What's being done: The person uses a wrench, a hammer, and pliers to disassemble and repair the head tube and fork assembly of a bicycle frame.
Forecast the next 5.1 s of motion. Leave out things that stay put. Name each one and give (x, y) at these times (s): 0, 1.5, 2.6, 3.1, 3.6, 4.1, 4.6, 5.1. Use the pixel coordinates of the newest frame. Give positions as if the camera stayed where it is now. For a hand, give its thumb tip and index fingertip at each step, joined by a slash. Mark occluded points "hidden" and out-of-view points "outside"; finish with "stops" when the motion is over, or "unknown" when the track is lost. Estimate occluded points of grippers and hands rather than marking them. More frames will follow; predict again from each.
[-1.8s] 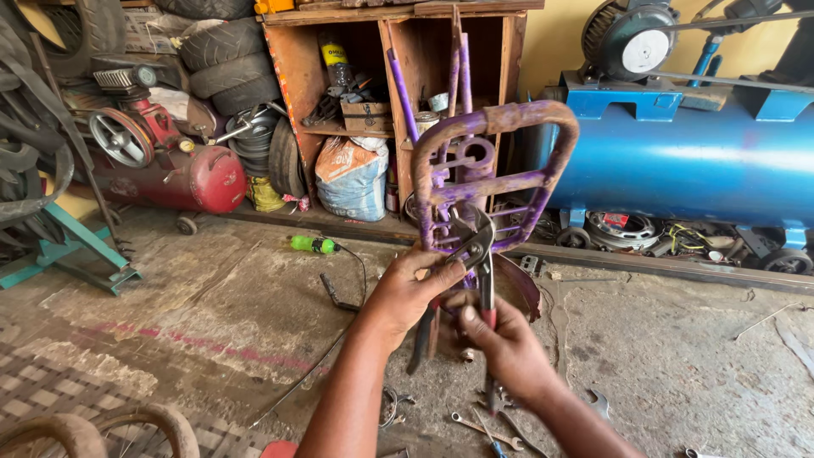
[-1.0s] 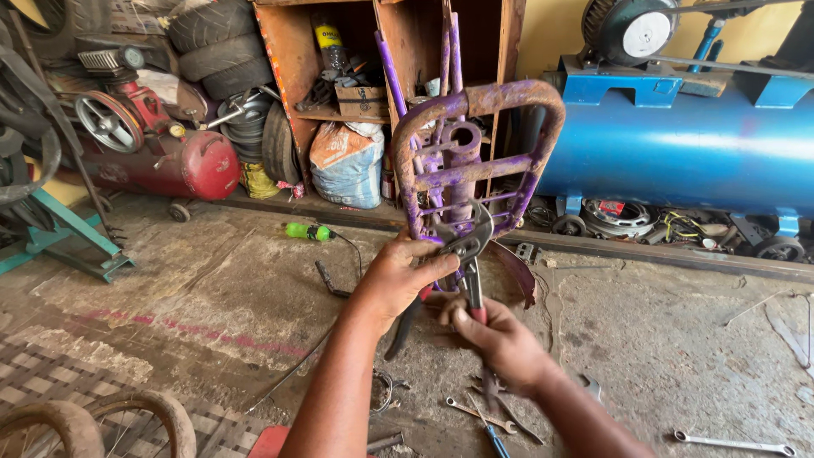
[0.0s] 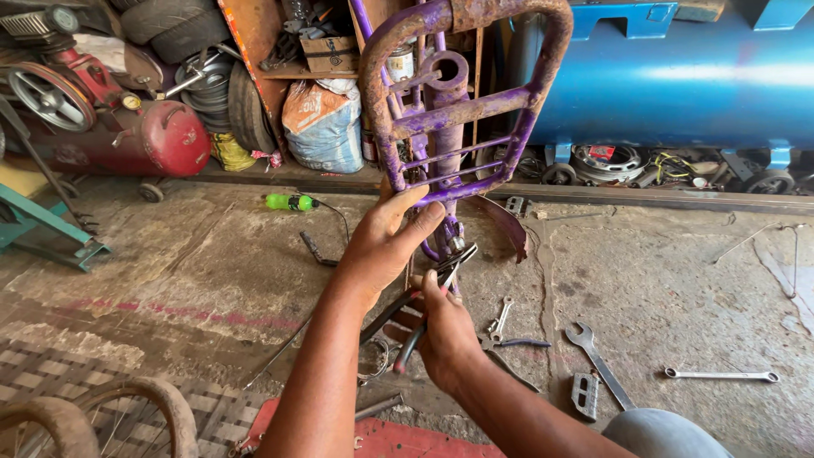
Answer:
purple bicycle frame with rack: (448, 146) (442, 163) (394, 170) (309, 181) (312, 127) (283, 131) (259, 135) (264, 168)
red-handled groove-joint pliers: (422, 299) (423, 296) (402, 303) (423, 291) (505, 268) (553, 295) (625, 262) (542, 209)
rusty metal crank spindle: (458, 244) (455, 256) (440, 252) (421, 223) (464, 201) (500, 250) (619, 153) (477, 104)
rusty bicycle chain: hidden hidden (396, 262) (363, 289) (318, 293) (345, 282) (300, 278) (353, 295)
left hand: (440, 208)/(430, 187) (417, 181)/(393, 146) (359, 176)/(365, 174) (239, 192)/(201, 165) (273, 107)/(212, 34) (220, 109)/(198, 86) (179, 121)/(127, 48) (139, 154)/(121, 159)
right hand: (433, 272)/(409, 282) (377, 300)/(379, 303) (371, 293)/(380, 304) (387, 317)/(401, 319) (501, 304)/(517, 283) (564, 314)/(565, 291) (585, 285)/(592, 272) (518, 239)/(504, 224)

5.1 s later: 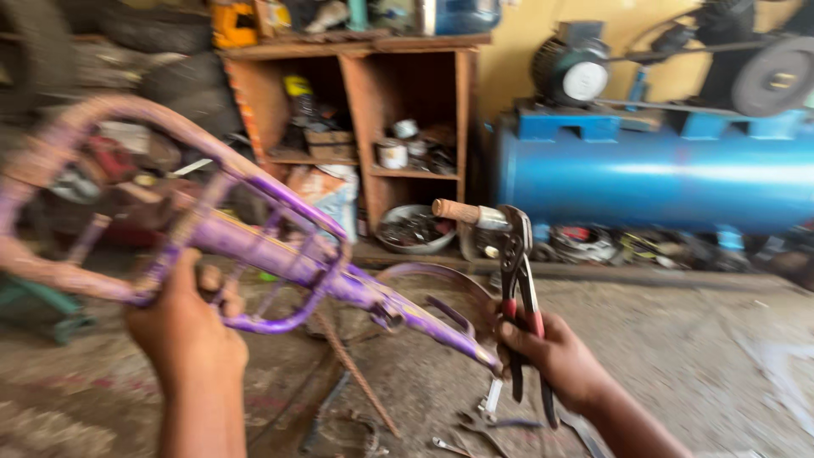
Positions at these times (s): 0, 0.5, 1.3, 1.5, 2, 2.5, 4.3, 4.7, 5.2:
purple bicycle frame with rack: (293, 261) (317, 307) (304, 306) (304, 306) (288, 298) (289, 307) (344, 316) (326, 332) (391, 280)
red-handled groove-joint pliers: (523, 303) (437, 296) (402, 273) (433, 316) (437, 391) outside stops
rusty metal crank spindle: (468, 214) (375, 232) (332, 207) (324, 208) (298, 209) (267, 211) hidden hidden hidden
rusty bicycle chain: (356, 375) (311, 392) (341, 428) (313, 418) (318, 398) (308, 404) (395, 405) (352, 421) (395, 414)
left hand: (196, 249)/(180, 252) (195, 269)/(194, 260) (227, 261)/(222, 249) (223, 261)/(210, 246) (211, 260)/(195, 250) (211, 266)/(197, 252) (200, 313)/(152, 321) (317, 337)/(153, 346) (422, 318)/(236, 281)
right hand: (504, 326)/(492, 311) (407, 335)/(405, 322) (378, 309)/(374, 277) (419, 340)/(420, 340) (438, 322)/(435, 328) (284, 221)/(281, 211) (539, 323)/(542, 303) (426, 345)/(429, 322) (418, 324)/(404, 318)

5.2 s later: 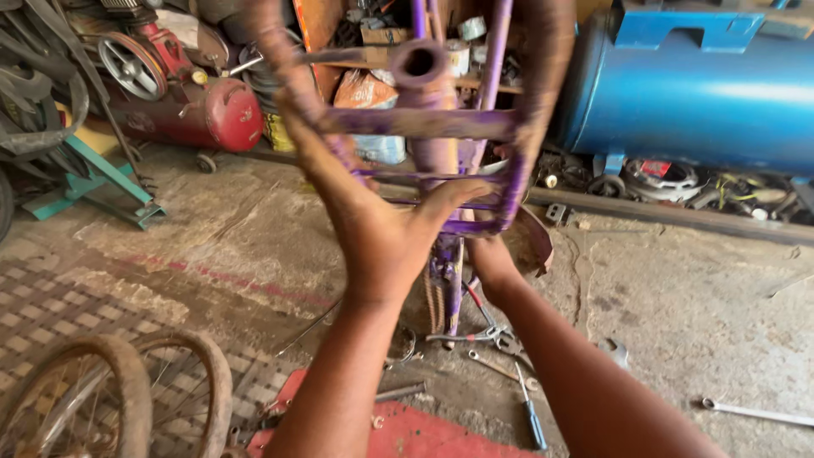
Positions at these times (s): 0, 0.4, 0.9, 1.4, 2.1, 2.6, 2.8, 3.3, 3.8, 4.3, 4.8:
purple bicycle frame with rack: (443, 172) (592, 134) (552, 176) (683, 254) (663, 296) (650, 297) (624, 292) (610, 267) (611, 258) (611, 250) (641, 276)
large double open-ended wrench: (617, 356) (617, 356) (617, 356) (617, 356) (617, 356) (617, 356) (617, 356) (617, 356) (636, 332) (651, 369) (768, 342)
rusty bicycle chain: (435, 303) (460, 260) (480, 223) (616, 260) (645, 293) (637, 283) (622, 275) (606, 247) (608, 231) (610, 226) (628, 269)
left hand: (480, 197)/(283, 127) (551, 173)/(470, 83) (371, 314)/(355, 271) (470, 246)/(455, 237) (539, 261)/(534, 252) (542, 260)/(531, 258) (545, 261)/(535, 256) (541, 244)/(533, 231) (505, 206)/(493, 205) (495, 200)/(485, 195) (516, 225)/(509, 220)
right hand: (464, 229)/(450, 223) (529, 195)/(502, 190) (638, 108)/(603, 101) outside/(783, 199) (768, 258)/(722, 268) (572, 400)/(562, 371) (505, 394)/(496, 363) (501, 349)/(509, 328) (635, 396)/(642, 390) (652, 424)/(659, 420) (790, 389)/(791, 385)

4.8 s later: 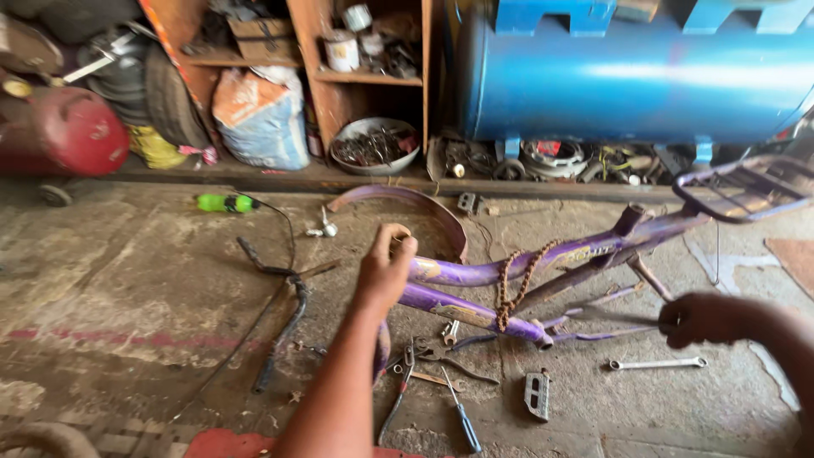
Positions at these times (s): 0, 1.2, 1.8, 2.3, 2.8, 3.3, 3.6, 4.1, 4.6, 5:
purple bicycle frame with rack: (534, 274) (530, 299) (529, 282) (520, 279) (533, 282) (528, 288) stops
large double open-ended wrench: (642, 322) outside (231, 318) (282, 284) (323, 284) (319, 291) (315, 297) (316, 295) (310, 290) (320, 296)
rusty bicycle chain: (518, 280) (495, 292) stops
left hand: (413, 240)/(406, 234) (354, 252)/(350, 277) (369, 260)/(376, 270) (375, 257)/(381, 270) (384, 258)/(387, 272) (390, 259)/(387, 268) (390, 255)/(389, 262) stops
right hand: (664, 343)/(664, 339) (405, 232)/(404, 226) (394, 253)/(407, 249) (387, 260)/(391, 251) (400, 256)/(409, 243) (388, 263)/(413, 261) (386, 262)/(391, 256) (388, 262)/(397, 247) (398, 265)/(404, 254) (389, 262)/(416, 253)

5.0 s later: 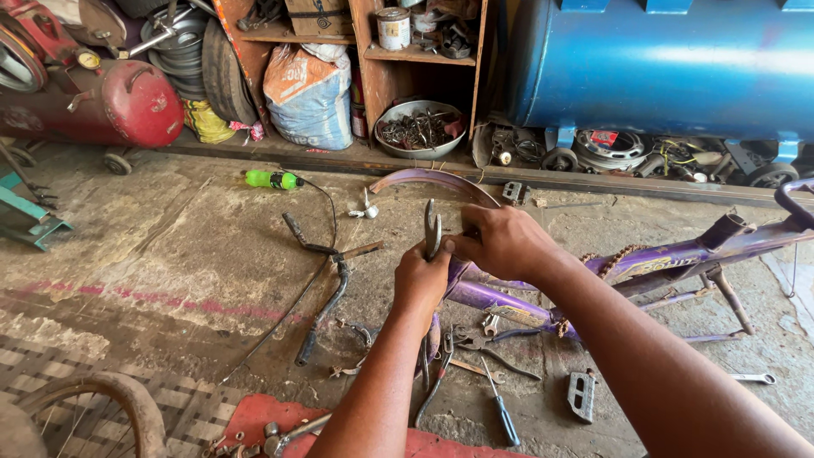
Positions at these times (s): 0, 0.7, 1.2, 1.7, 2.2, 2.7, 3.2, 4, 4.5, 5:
purple bicycle frame with rack: (598, 282) (600, 280) (592, 287) (602, 278) (594, 282) (579, 281) (585, 283) (597, 283) (600, 287) (599, 279)
large double open-ended wrench: (429, 280) (426, 241) (580, 278) (559, 323) (558, 265) (525, 222) (482, 209) (503, 216) (421, 207) (389, 315)
left hand: (451, 241)/(447, 245) (391, 179)/(427, 186) (480, 259)/(461, 220) (479, 262)/(470, 223) (480, 250)/(466, 216) (477, 256)/(450, 225) (459, 263)/(425, 235) (405, 291)/(434, 317) (412, 295)/(441, 325) (415, 287)/(444, 308)
right hand: (449, 245)/(476, 239) (445, 271)/(448, 227) (578, 308)/(567, 262) (540, 347)/(535, 288) (592, 299)/(572, 268) (546, 220)/(542, 201) (467, 201)/(490, 179) (493, 193)/(498, 193) (393, 219)/(382, 168) (342, 357)/(371, 331)

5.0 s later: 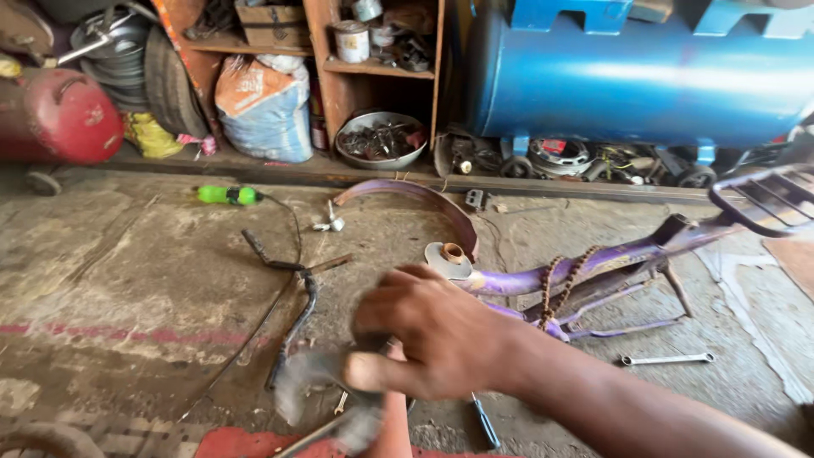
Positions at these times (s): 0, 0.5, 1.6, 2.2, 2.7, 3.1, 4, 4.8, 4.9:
purple bicycle frame with rack: (566, 280) (564, 286) (556, 280) (545, 271) (564, 281) (574, 290) (568, 289) (576, 293) (579, 295)
large double open-ended wrench: (388, 331) (462, 354) (544, 286) (523, 241) (540, 250) (541, 256) (511, 236) (520, 230) (523, 233)
left hand: (393, 300)/(423, 319) (387, 295)/(420, 315) (385, 297)/(419, 317) (379, 294)/(414, 309) (433, 266)/(404, 251) (483, 267)/(435, 236) (479, 263)/(439, 239) (479, 274)/(450, 261) (485, 276)/(455, 263)
right hand: (348, 378)/(367, 349) (422, 421)/(475, 418) (617, 337)/(615, 301) (598, 260)/(609, 252) (619, 266)/(626, 263) (614, 269)/(613, 272) (574, 223)/(574, 218) (580, 198)/(573, 194) (586, 204)/(579, 200)

